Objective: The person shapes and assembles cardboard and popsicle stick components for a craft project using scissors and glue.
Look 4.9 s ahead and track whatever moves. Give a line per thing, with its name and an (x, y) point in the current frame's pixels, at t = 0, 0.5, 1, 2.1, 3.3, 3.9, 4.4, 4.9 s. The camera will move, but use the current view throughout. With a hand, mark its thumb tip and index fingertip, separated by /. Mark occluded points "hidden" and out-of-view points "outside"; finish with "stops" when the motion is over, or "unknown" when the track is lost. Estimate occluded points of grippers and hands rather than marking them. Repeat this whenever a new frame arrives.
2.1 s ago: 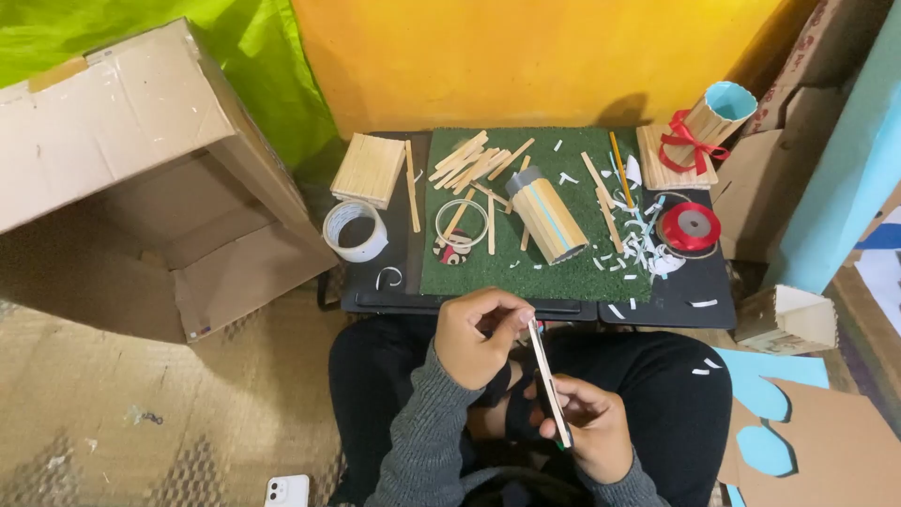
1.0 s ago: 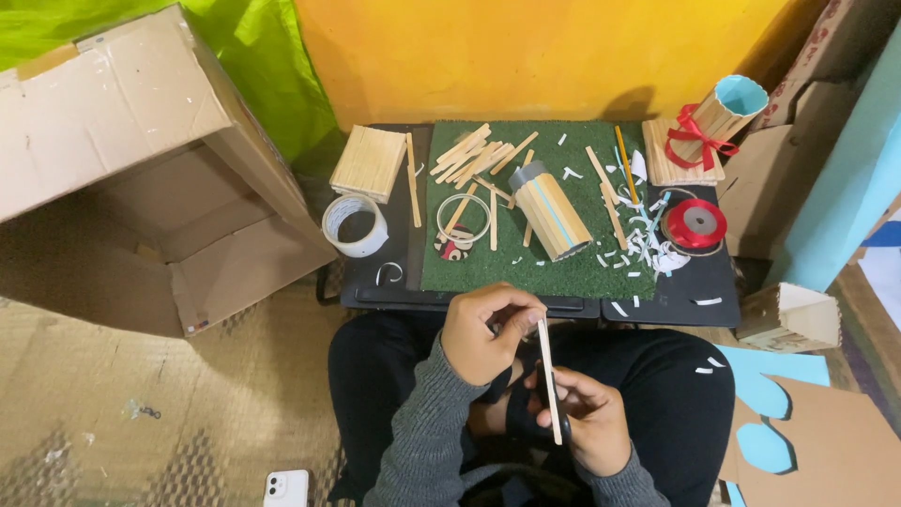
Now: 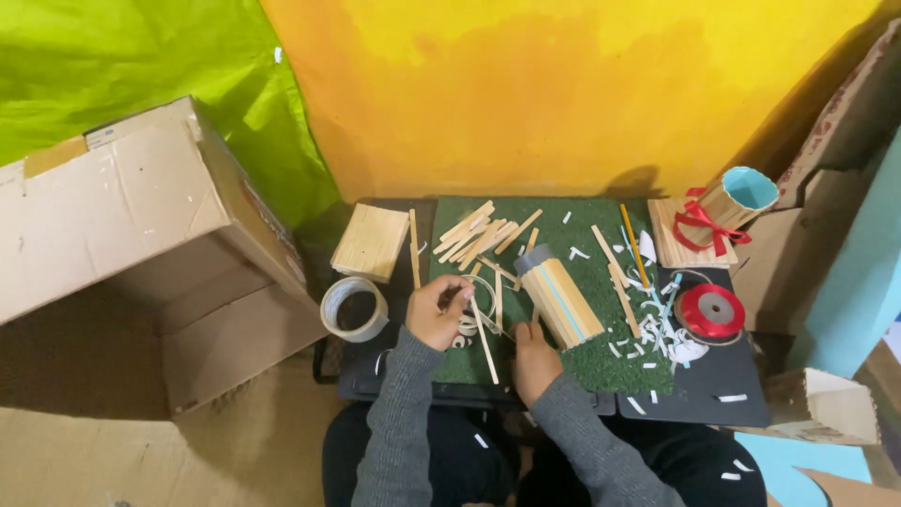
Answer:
green-handled scissors: (510, 339) (481, 333) hidden (504, 356) stops
trimmed popsicle stick: (484, 338) (465, 332) (491, 332) (556, 287) (558, 289) (561, 300) (565, 301) hidden
left hand: (467, 292)/(471, 290) (444, 290)/(449, 290) (475, 309)/(461, 293) (529, 280)/(540, 261) (536, 279)/(548, 271) (550, 288)/(537, 282) (543, 278)/(526, 256) (533, 284)/(525, 265)
right hand: (524, 351)/(519, 330) (509, 352)/(501, 332) (514, 368)/(509, 358) (569, 307)/(570, 302) (566, 306)/(568, 301) (561, 321)/(571, 312) (563, 328)/(576, 304) (548, 297)/(560, 283)

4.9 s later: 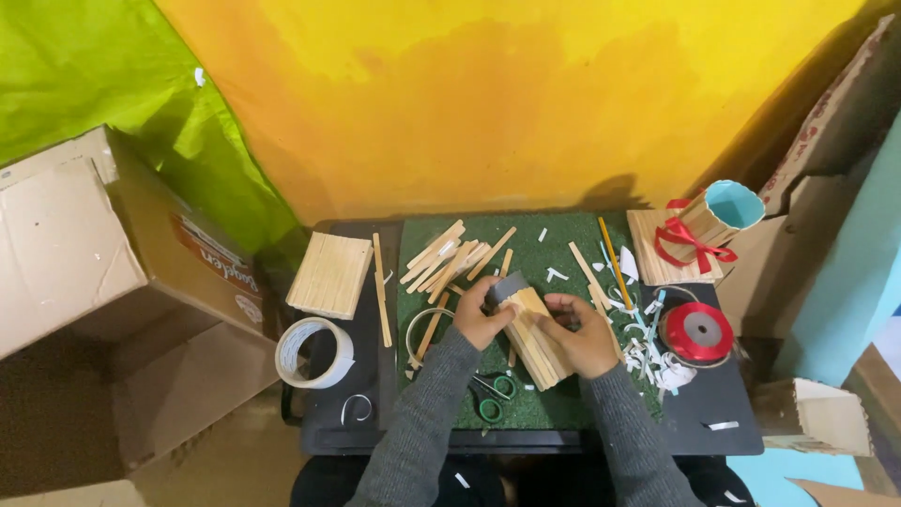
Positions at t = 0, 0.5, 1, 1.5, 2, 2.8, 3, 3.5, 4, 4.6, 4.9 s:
right hand: (533, 320)/(545, 303) (528, 319)/(540, 294) (535, 312)/(527, 295) (563, 336)/(559, 335) (577, 379)/(573, 375) (573, 369)/(571, 346) (551, 345)/(562, 325) (553, 347)/(559, 338) (578, 347)/(585, 322) (546, 337)/(557, 326) (548, 337)/(557, 330)

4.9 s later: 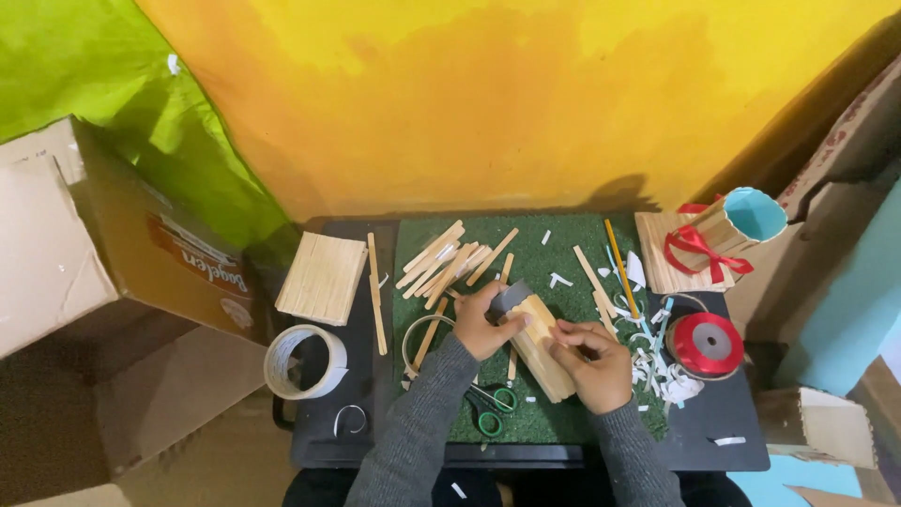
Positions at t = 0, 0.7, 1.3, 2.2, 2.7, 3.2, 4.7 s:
left hand: (524, 313)/(511, 298) (525, 311)/(512, 295) (523, 301)/(517, 293) (530, 309)/(508, 280) (530, 299)/(516, 274) (535, 308)/(510, 277) (564, 352)/(517, 321)
right hand: (548, 346)/(558, 339) (538, 328)/(546, 318) (526, 317)/(537, 293) (533, 334)/(541, 296) (554, 371)/(557, 315) (562, 370)/(573, 333) (572, 390)/(591, 363)

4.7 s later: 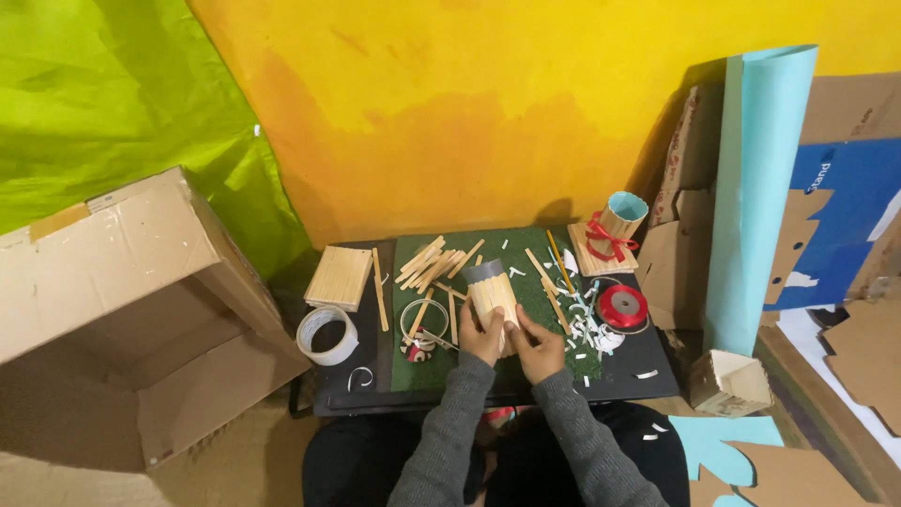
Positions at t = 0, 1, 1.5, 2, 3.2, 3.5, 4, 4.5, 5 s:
stick-covered cylinder with grey rim: (494, 306) (515, 363) (510, 368) (508, 374) (453, 363) (435, 371) (374, 377) (466, 364) (468, 366)
left hand: (501, 302)/(472, 293) (519, 387)/(498, 333) (514, 375)/(490, 334) (519, 386)/(484, 336) (461, 375)/(427, 340) (449, 383)/(401, 356) (381, 388)/(341, 376) (447, 364)/(417, 330) (445, 360)/(437, 348)
right hand: (508, 327)/(520, 308) (520, 329)/(533, 317) (531, 331)/(532, 318) (515, 340)/(523, 313) (488, 398)/(495, 352) (470, 417)/(477, 376) (480, 411)/(477, 376) (482, 420)/(498, 371) (482, 420)/(497, 376)

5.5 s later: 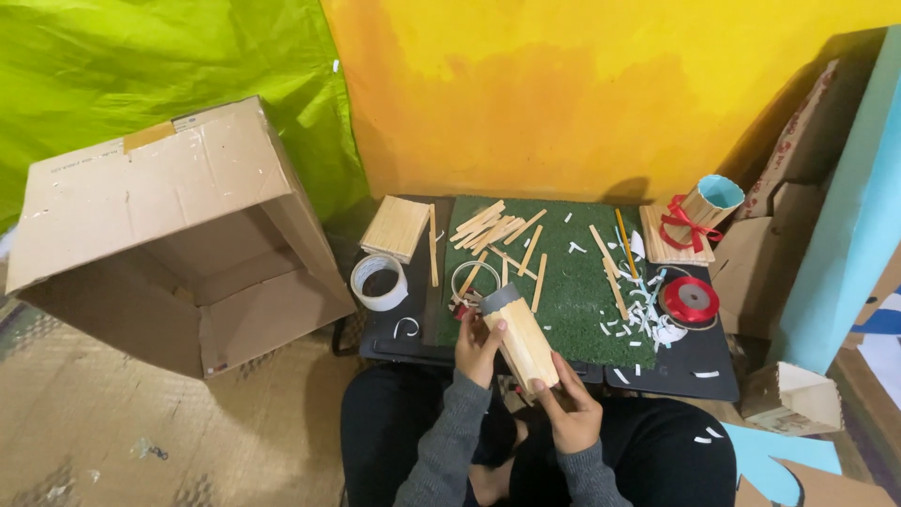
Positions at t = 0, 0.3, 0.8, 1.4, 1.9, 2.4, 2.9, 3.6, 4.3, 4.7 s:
green-handled scissors: (509, 322) (509, 322) (509, 322) (509, 322) (509, 322) (489, 315) (504, 322) (504, 322) (501, 316) (519, 314)
trimmed popsicle stick: hidden hidden hidden (499, 428) (498, 429) (480, 412) (442, 327) (474, 336) (466, 327) (465, 322)
stick-covered cylinder with grey rim: (521, 339) (521, 347) (541, 347) (555, 337) (591, 299) stops
thin wood sliver: hidden hidden hidden hidden hidden hidden (514, 302) (541, 288) (533, 293) (533, 293)
left hand: (503, 328)/(476, 308) (505, 335)/(478, 305) (519, 336)/(519, 321) (497, 331)/(492, 318) (512, 422)/(490, 413) (483, 394)/(488, 390) (437, 322)/(435, 313) (470, 330)/(454, 333) (457, 321)/(463, 315) (465, 324)/(468, 323)
right hand: (536, 389)/(552, 358) (537, 391)/(555, 348) (546, 391)/(565, 358) (565, 376)/(581, 348) (606, 321)/(626, 304) (508, 327)/(506, 321) (530, 308)/(529, 309) (536, 320)/(533, 294) (506, 332)/(513, 316) (523, 332)/(521, 311)

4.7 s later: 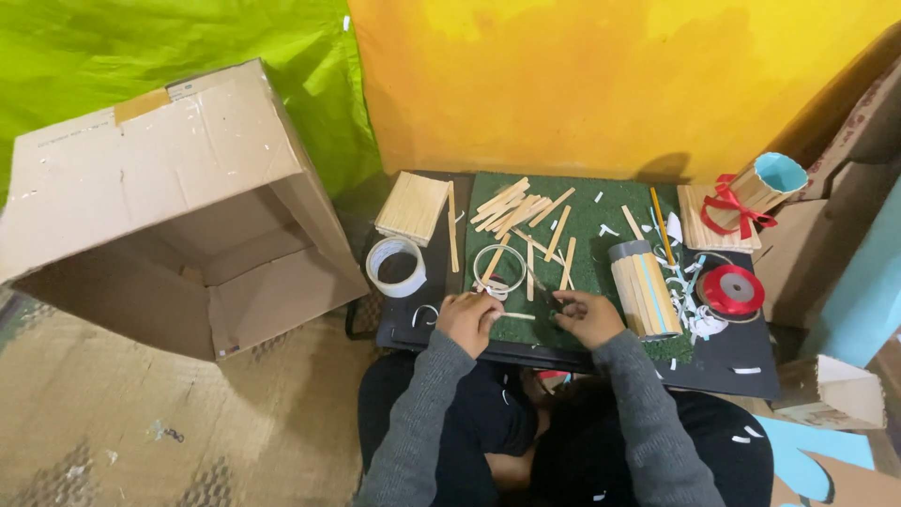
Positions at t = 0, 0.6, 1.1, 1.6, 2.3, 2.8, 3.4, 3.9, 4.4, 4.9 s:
green-handled scissors: (553, 301) (569, 357) (556, 392) (542, 449) (548, 458) (553, 464) (589, 409) (569, 436) (561, 443) (563, 446)
trimmed popsicle stick: (501, 314) (511, 361) (483, 344) (510, 358) (525, 365) (535, 369) (562, 372) (542, 362) (545, 361) (550, 363)
left hand: (498, 314)/(500, 313) (506, 362)/(515, 332) (500, 357)/(505, 359) (526, 381)/(531, 353) (535, 387)/(544, 366) (541, 387)/(551, 370) (568, 397)/(575, 385) (539, 382)/(540, 374) (542, 382)/(544, 376) (547, 384)/(547, 382)
right hand: (556, 320)/(554, 298) (559, 381)/(566, 342) (539, 419)/(551, 367) (536, 487)/(530, 427) (536, 492)/(530, 433) (541, 497)/(536, 436) (561, 438)/(581, 386) (558, 469)/(556, 412) (552, 479)/(548, 422) (553, 483)/(550, 427)

